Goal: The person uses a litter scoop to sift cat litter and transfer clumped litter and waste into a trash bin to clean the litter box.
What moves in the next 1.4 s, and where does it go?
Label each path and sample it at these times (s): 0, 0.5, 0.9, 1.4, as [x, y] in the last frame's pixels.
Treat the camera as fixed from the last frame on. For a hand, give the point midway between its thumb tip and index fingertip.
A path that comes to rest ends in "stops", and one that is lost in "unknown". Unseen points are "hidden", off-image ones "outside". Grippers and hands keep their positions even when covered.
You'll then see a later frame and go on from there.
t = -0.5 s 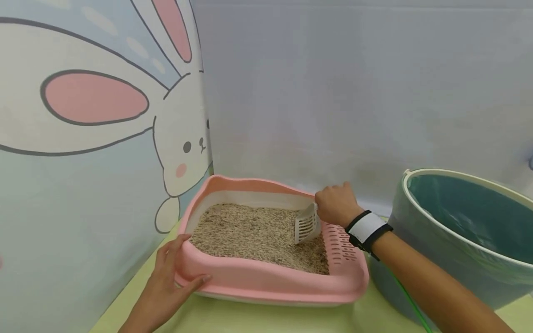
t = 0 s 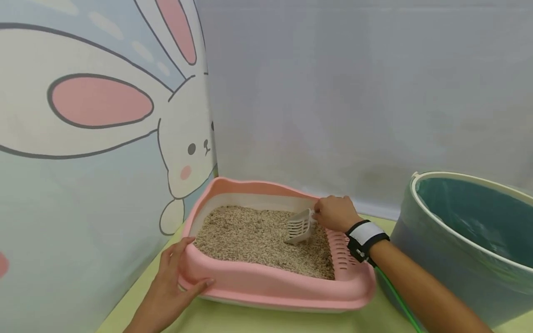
white slotted litter scoop: [299, 228] [290, 221] [283, 220] hidden
right hand: [319, 218] [307, 214] [298, 211] unknown

